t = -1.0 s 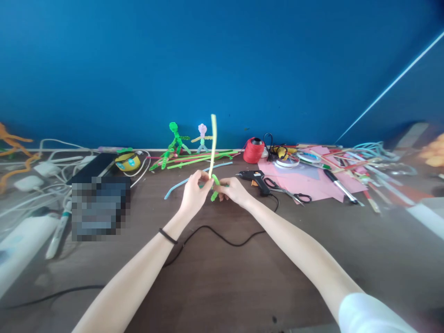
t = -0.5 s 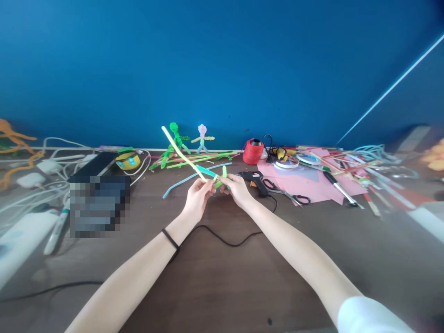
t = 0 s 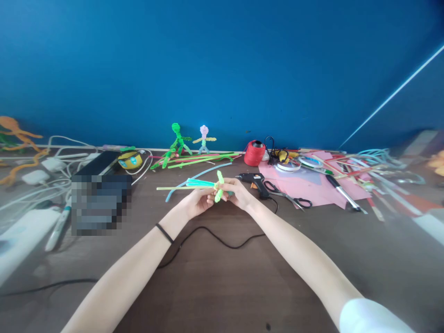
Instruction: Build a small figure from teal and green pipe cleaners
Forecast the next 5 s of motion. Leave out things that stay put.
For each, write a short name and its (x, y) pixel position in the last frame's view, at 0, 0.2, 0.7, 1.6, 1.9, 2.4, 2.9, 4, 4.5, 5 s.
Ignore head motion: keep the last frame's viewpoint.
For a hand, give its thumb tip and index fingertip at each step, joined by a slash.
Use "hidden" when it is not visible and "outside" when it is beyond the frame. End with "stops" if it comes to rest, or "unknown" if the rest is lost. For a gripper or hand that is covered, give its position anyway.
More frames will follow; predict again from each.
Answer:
teal and green pipe cleaner figure: (217, 186) (216, 193) (217, 187) (217, 188) (213, 196) (217, 187) (218, 183) (220, 178) (214, 189) (210, 201)
pale yellow pipe cleaner: (186, 188) (183, 180) (176, 167) (173, 178) (172, 172) (182, 171) (175, 178) (186, 180) (176, 177) (184, 173)
left hand: (215, 191)/(213, 190) (213, 190)/(211, 188) (215, 180)/(210, 186) (210, 188)/(206, 188) (206, 186)/(201, 185) (212, 189)/(208, 188) (210, 188)/(208, 188) (215, 186)/(210, 187) (209, 186)/(206, 186) (205, 188)/(202, 187)
right hand: (219, 187)/(218, 190) (217, 194)/(216, 198) (215, 187)/(220, 193) (219, 189)/(219, 191) (212, 197)/(215, 201) (216, 186)/(221, 192) (220, 184)/(220, 187) (222, 178)/(223, 182) (215, 190)/(215, 194) (209, 201)/(212, 206)

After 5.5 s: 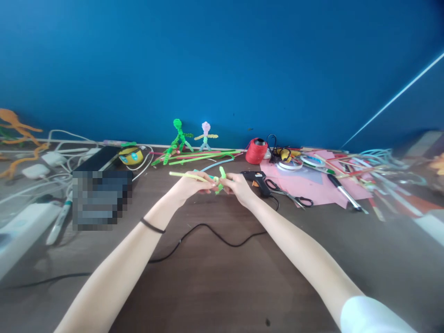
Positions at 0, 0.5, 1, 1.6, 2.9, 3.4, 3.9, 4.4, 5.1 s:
teal and green pipe cleaner figure: (219, 181) (216, 184) (213, 193) (219, 180) (217, 179) (214, 185) (211, 191) (218, 180) (211, 187)
pale yellow pipe cleaner: (191, 176) (187, 173) (193, 168) (204, 180) (194, 171) (188, 173) (186, 175) (205, 185) (193, 180)
left hand: (216, 186)/(215, 186) (211, 187)/(209, 186) (210, 179)/(207, 181) (222, 187)/(219, 189) (208, 182)/(210, 180) (208, 185)/(208, 183) (205, 177)/(203, 179) (217, 189)/(219, 190) (208, 187)/(206, 185)
right hand: (219, 180)/(224, 187) (217, 185)/(219, 188) (211, 194)/(215, 198) (219, 182)/(224, 188) (220, 182)/(224, 181) (215, 186)/(216, 187) (212, 192)/(216, 193) (219, 182)/(222, 184) (214, 188)/(216, 189)

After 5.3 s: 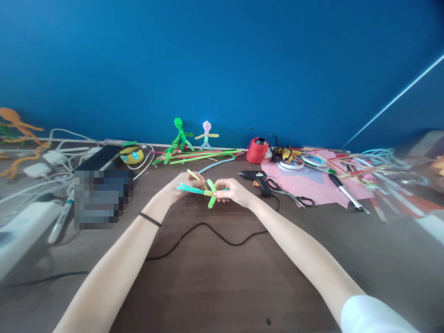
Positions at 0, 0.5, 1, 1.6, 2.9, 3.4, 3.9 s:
teal and green pipe cleaner figure: (210, 193) (213, 188) (217, 181) (215, 182) (212, 189) (215, 185) (216, 179)
pale yellow pipe cleaner: (196, 177) (202, 176) (213, 185) (212, 180) (202, 180) (212, 184) (213, 178)
left hand: (208, 183)/(204, 183) (211, 180)/(209, 182) (220, 194)/(221, 193) (212, 187)/(211, 186) (210, 182)/(207, 181) (214, 186)/(215, 188) (211, 189)/(211, 187)
right hand: (212, 196)/(215, 196) (214, 190)/(218, 190) (219, 184)/(221, 185) (218, 184)/(220, 184) (212, 191)/(217, 193) (215, 186)/(218, 187) (219, 181)/(220, 182)

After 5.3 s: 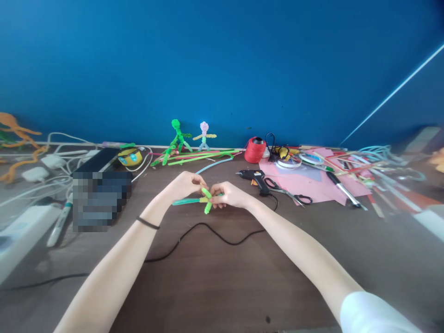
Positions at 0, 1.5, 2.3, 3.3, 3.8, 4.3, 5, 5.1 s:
teal and green pipe cleaner figure: (207, 200) (212, 189) (217, 180) (212, 187) (216, 179) (217, 179) (212, 190) (212, 192)
pale yellow pipe cleaner: (203, 198) (208, 187) (213, 179) (210, 186) (212, 178) (214, 178) (209, 189) (209, 192)
left hand: (204, 189)/(206, 191) (207, 181)/(208, 184) (212, 185)/(212, 187) (207, 186)/(204, 184) (208, 177)/(207, 185) (215, 186)/(213, 188) (210, 190)/(207, 190) (209, 191)/(206, 191)
right hand: (207, 204)/(211, 201) (212, 190)/(215, 192) (219, 180)/(222, 184) (215, 187)/(219, 189) (219, 181)/(224, 182) (219, 178)/(223, 181) (217, 191)/(219, 192) (216, 194)/(218, 194)

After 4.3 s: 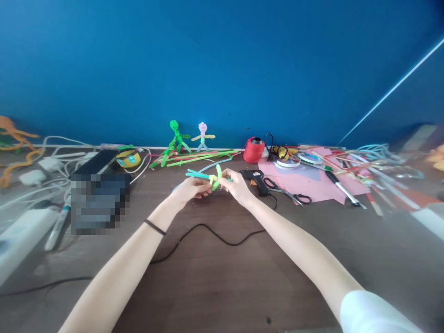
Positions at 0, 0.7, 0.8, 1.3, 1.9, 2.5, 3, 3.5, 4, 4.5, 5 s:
teal and green pipe cleaner figure: (216, 179) (212, 191) (212, 193) (212, 192) (214, 188) (213, 189) (212, 193) (212, 194) (215, 189) stops
pale yellow pipe cleaner: (213, 179) (209, 190) (209, 193) (209, 192) (211, 187) (210, 189) (209, 193) (210, 196) (212, 189) stops
left hand: (215, 186)/(212, 189) (210, 191)/(206, 191) (208, 192)/(205, 192) (206, 189)/(206, 184) (203, 188)/(206, 185) (206, 181)/(206, 184) (211, 189)/(209, 199) (213, 201)/(210, 203) (208, 191)/(209, 195) (209, 189)/(208, 192) (212, 195)/(211, 194)
right hand: (218, 179)/(222, 182) (216, 192)/(218, 193) (216, 195)/(217, 195) (214, 193)/(219, 194) (216, 189)/(221, 189) (216, 190)/(219, 190) (215, 193)/(218, 193) (215, 194)/(218, 195) (216, 189)/(221, 189) stops

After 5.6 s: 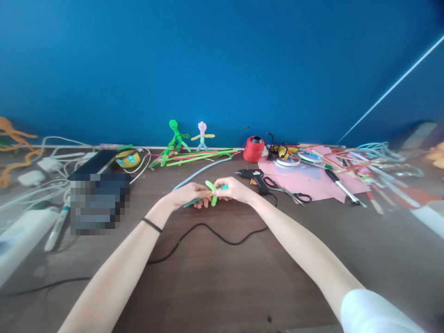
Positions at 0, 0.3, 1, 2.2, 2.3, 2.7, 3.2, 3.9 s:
teal and green pipe cleaner figure: (212, 192) (214, 192) (215, 193) (215, 186) (212, 182) (212, 185) (212, 187) (215, 192)
pale yellow pipe cleaner: (209, 194) (212, 193) (213, 194) (210, 185) (209, 184) (212, 185) (212, 187) (215, 192)
left hand: (214, 195)/(210, 201) (215, 196)/(210, 199) (213, 195)/(208, 199) (217, 189)/(210, 193) (215, 185)/(209, 188) (218, 191)/(217, 187) (210, 180)/(215, 184) (214, 187)/(214, 193)
right hand: (212, 194)/(216, 195) (213, 193)/(217, 195) (212, 194)/(217, 197) (218, 183)/(218, 182) (219, 180)/(218, 178) (215, 181)/(219, 183) (214, 183)/(217, 184) (214, 186)/(222, 188)

